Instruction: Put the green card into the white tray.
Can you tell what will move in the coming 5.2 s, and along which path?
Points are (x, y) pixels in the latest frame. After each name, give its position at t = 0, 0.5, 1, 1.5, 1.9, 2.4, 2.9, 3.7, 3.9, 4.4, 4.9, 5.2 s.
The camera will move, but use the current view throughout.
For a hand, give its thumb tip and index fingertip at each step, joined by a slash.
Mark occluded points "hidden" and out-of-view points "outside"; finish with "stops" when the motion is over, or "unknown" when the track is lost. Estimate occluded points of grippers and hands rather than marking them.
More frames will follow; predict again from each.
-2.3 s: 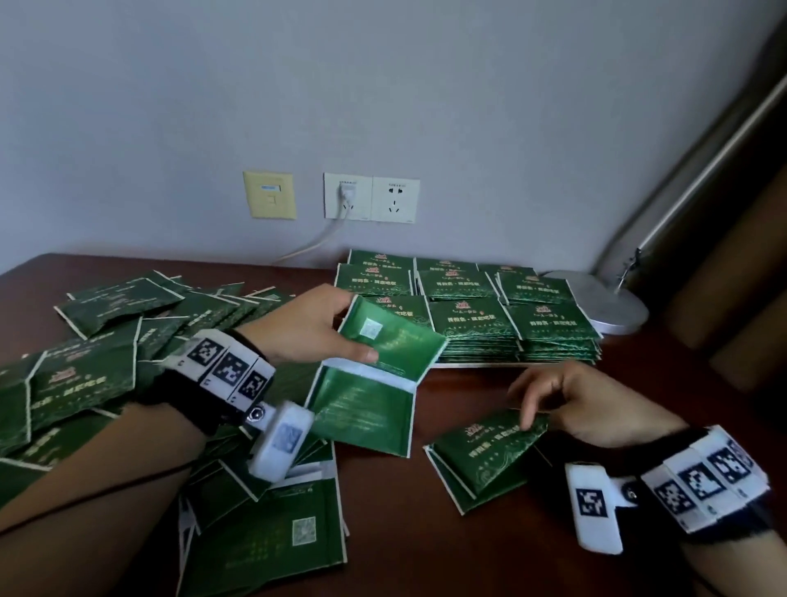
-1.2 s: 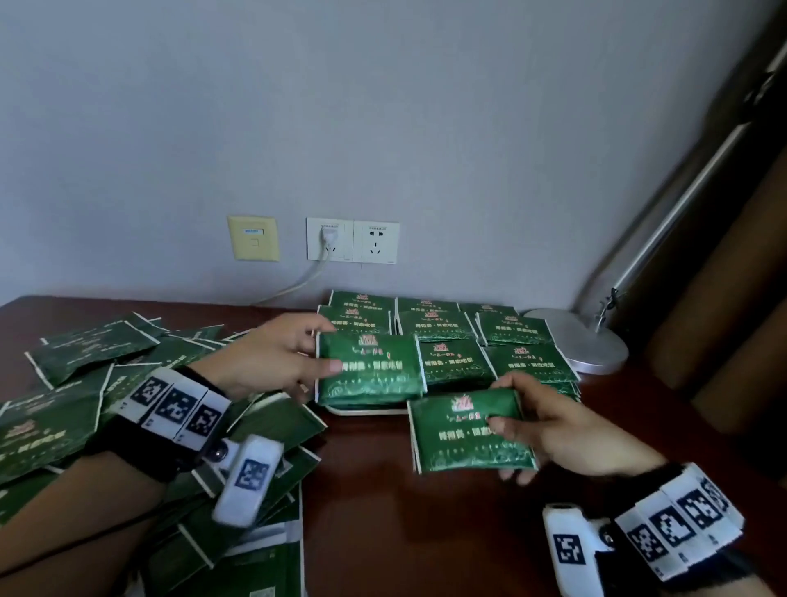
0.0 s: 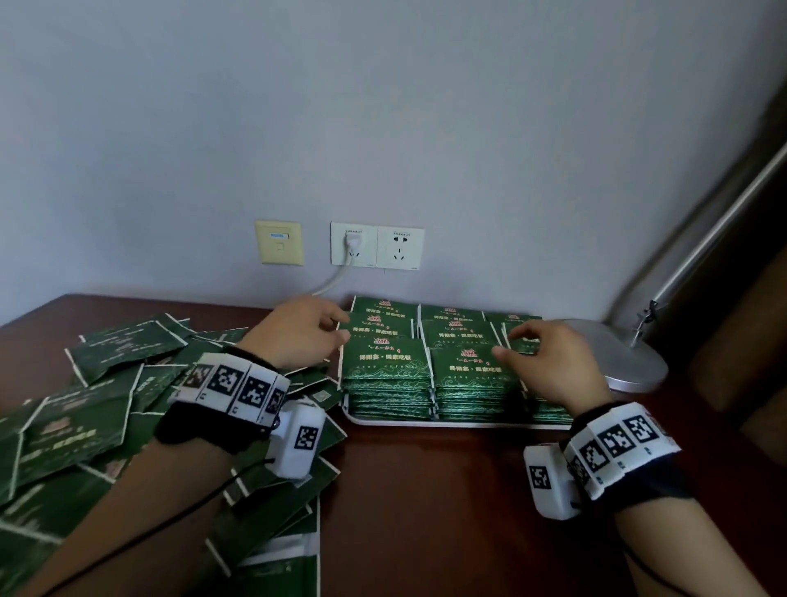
green packet: hidden (301, 435) (311, 435) (290, 421) (399, 462) (395, 516) (379, 516) (417, 434) (398, 320) (468, 323) (461, 330) (461, 330)
green packet: hidden (273, 506) (286, 501) (333, 483) (490, 529) (512, 552) (457, 532) (530, 378) (567, 322) (557, 365) (558, 372) (558, 372)
left hand: (352, 335)/(355, 323) (279, 450)/(321, 394) (284, 477)/(343, 413) (315, 392)/(303, 387) (391, 419)/(369, 405) (354, 530)/(365, 519) (327, 508)/(360, 479) (397, 449)/(389, 425) (375, 335)/(371, 303) (454, 313)/(449, 292) (412, 329)/(402, 320) (264, 414)/(254, 396)
right hand: (492, 349)/(506, 337) (322, 501)/(330, 476) (320, 489)/(321, 472) (379, 439)/(376, 417) (554, 486)/(529, 454) (512, 466)/(490, 456) (434, 567)/(427, 515) (555, 402)/(563, 356) (591, 318)/(598, 297) (575, 356)/(587, 338) (560, 359)/(577, 342) (437, 415)/(441, 386)

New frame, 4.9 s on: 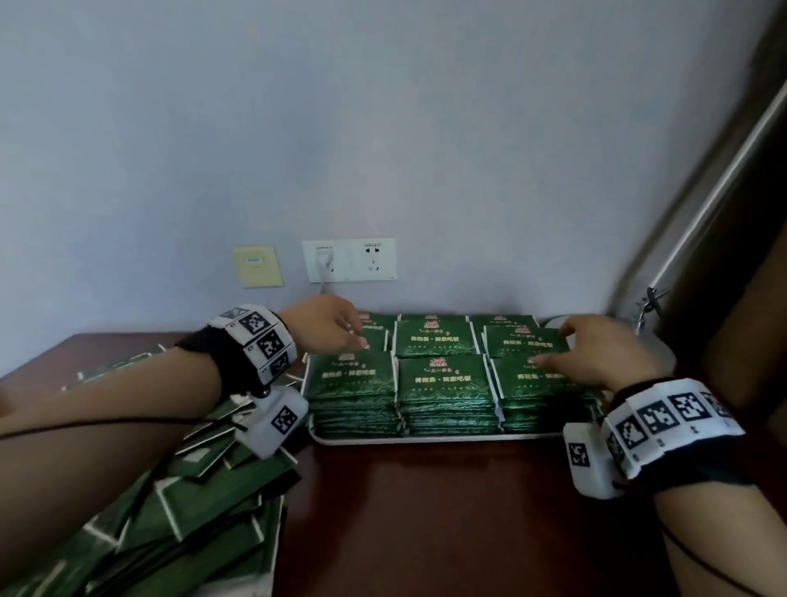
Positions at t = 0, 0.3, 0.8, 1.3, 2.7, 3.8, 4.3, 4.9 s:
green packet: hidden hidden hidden hidden hidden (162, 577) outside outside
green packet: hidden hidden hidden hidden (116, 540) outside outside outside
left hand: (372, 342)/(364, 334) (211, 442)/(206, 424) (119, 531)/(131, 470) outside outside outside/(204, 504) outside/(285, 574) (290, 580)/(337, 515)
right hand: (531, 361)/(553, 341) (380, 433)/(393, 401) outside/(241, 496) outside/(76, 533) outside/(203, 572) outside/(224, 568) outside/(371, 558) (421, 575)/(388, 502)

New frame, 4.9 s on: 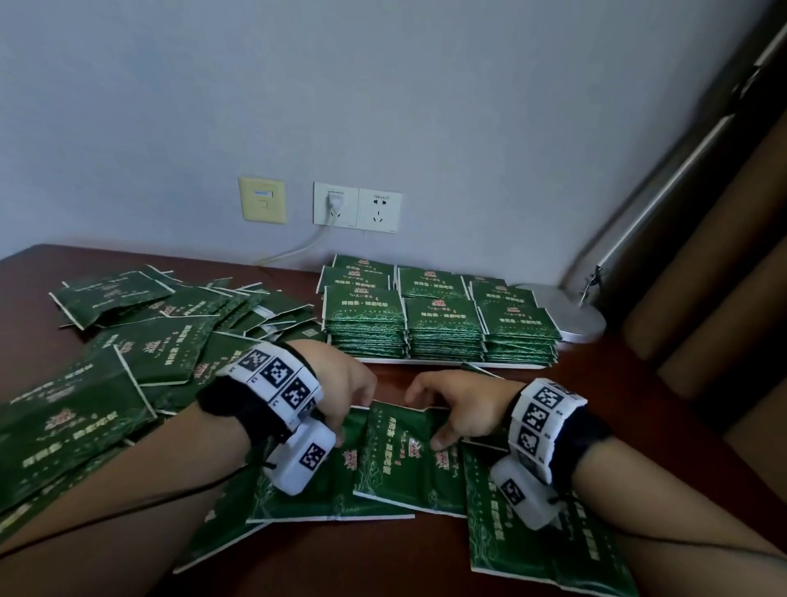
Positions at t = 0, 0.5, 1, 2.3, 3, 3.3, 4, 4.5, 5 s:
green packet: (332, 474) (346, 443) (348, 431) (359, 232) (365, 260) stops
green packet: (416, 458) (419, 400) (443, 413) (461, 231) (421, 267) stops
green packet: (224, 523) (224, 523) (224, 523) (224, 523) (224, 523) (224, 523) (266, 492) (302, 443) (329, 421)
green packet: (541, 529) (541, 529) (541, 529) (541, 529) (541, 529) (541, 529) (518, 512) (439, 425) (436, 438)
left hand: (336, 445)/(363, 407) (317, 401)/(368, 370) (329, 398)/(370, 381) (336, 231)/(352, 221) (343, 252)/(348, 251) (341, 232)/(346, 230) (289, 443)/(327, 402) (323, 381)/(318, 372) (332, 401)/(325, 341)
right hand: (433, 447)/(404, 400) (455, 391)/(431, 367) (467, 405)/(452, 381) (484, 234)/(482, 217) (448, 259)/(442, 251) (473, 249)/(470, 243) (490, 488)/(482, 453) (444, 388)/(451, 377) (474, 438)/(452, 399)

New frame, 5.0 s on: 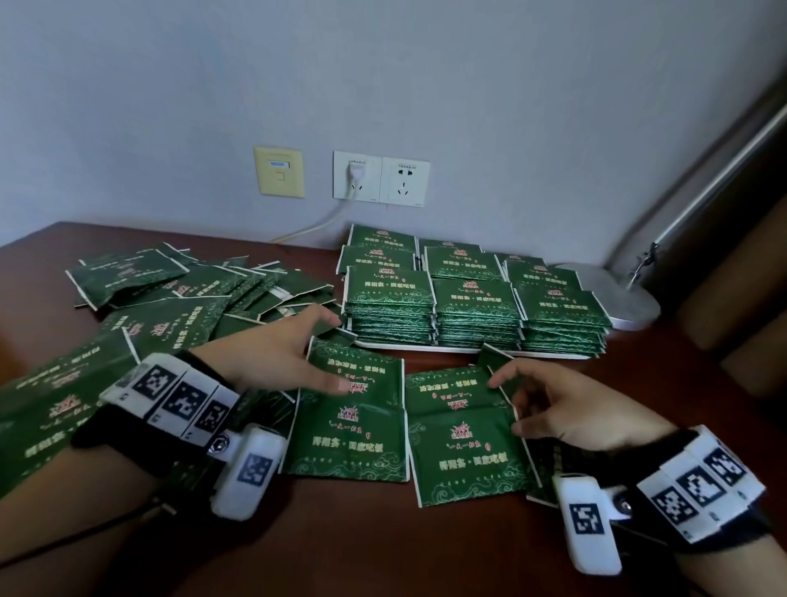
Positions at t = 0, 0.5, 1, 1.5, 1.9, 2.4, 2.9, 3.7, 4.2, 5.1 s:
green packet: (349, 412) (370, 431) (393, 426) (389, 376) (379, 361) (386, 394) (423, 243) (456, 242) stops
green packet: (465, 431) (485, 419) (502, 428) (513, 430) (502, 364) (489, 400) (566, 267) (532, 258) (521, 258) (521, 258)
green packet: hidden hidden hidden hidden (444, 340) (512, 314) (579, 288) (544, 309) (544, 309) (544, 301)
left hand: (353, 394)/(345, 327) (330, 428)/(364, 370) (352, 435)/(387, 379) (380, 381)/(379, 362) (373, 336)/(363, 348) (371, 388)/(384, 350) (398, 253)/(413, 216) (445, 239)/(437, 225) (433, 234)/(441, 229) (475, 357)/(477, 352)
right hand: (511, 438)/(486, 393) (521, 401)/(490, 372) (524, 442)/(496, 382) (532, 433)/(517, 391) (521, 368)/(527, 365) (499, 411)/(493, 371) (590, 270)/(592, 231) (566, 258)/(555, 254) (564, 255)/(554, 249) (557, 324)/(578, 311)

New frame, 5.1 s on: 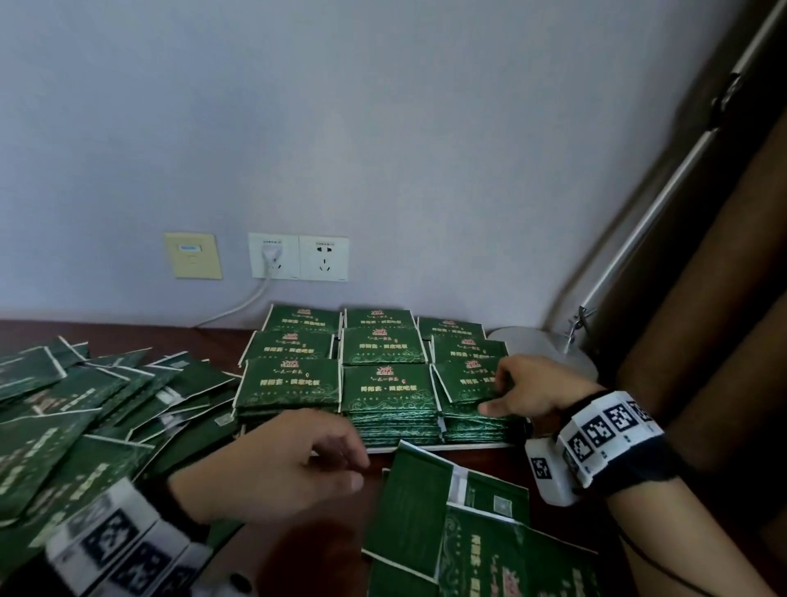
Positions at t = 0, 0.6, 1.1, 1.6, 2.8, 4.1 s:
green packet: (443, 505) (436, 507) (432, 509) (311, 548) (283, 559) (281, 334)
green packet: (510, 560) (510, 560) (521, 584) (465, 527) (461, 534) (445, 327)
left hand: (361, 479)/(365, 471) (397, 483)/(397, 469) (416, 542)/(392, 468) (271, 507)/(271, 491) (245, 594)/(257, 537) (256, 335)/(255, 309)
right hand: (477, 411)/(499, 393) (480, 404)/(504, 388) outside/(502, 524) (467, 535)/(459, 491) (471, 552)/(470, 481) (459, 324)/(456, 332)

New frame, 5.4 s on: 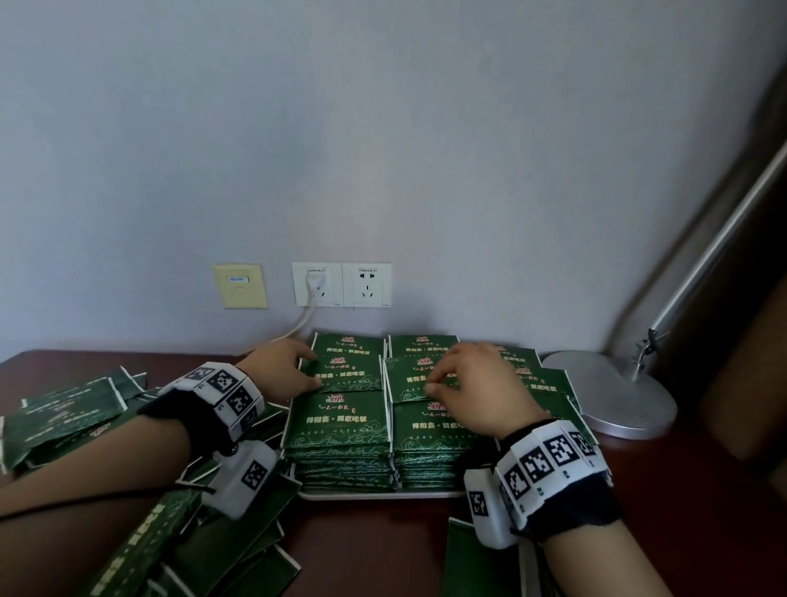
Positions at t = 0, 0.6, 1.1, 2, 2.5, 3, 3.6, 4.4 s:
green packet: (492, 560) (492, 560) (492, 560) outside outside outside outside (458, 485)
green packet: hidden hidden (246, 482) (247, 494) (278, 557) outside outside (334, 547)
left hand: (324, 379)/(317, 355) (322, 380)/(320, 364) (234, 509)/(236, 477) (220, 526)/(194, 532) (255, 524)/(274, 507) outside/(359, 553) outside/(280, 575) (300, 520)/(310, 489)
right hand: (423, 384)/(431, 393) (411, 383)/(423, 395) (461, 538)/(481, 530) (470, 565)/(454, 577) (461, 578)/(421, 563) outside/(394, 579) (505, 587)/(465, 589) (496, 508)/(494, 461)

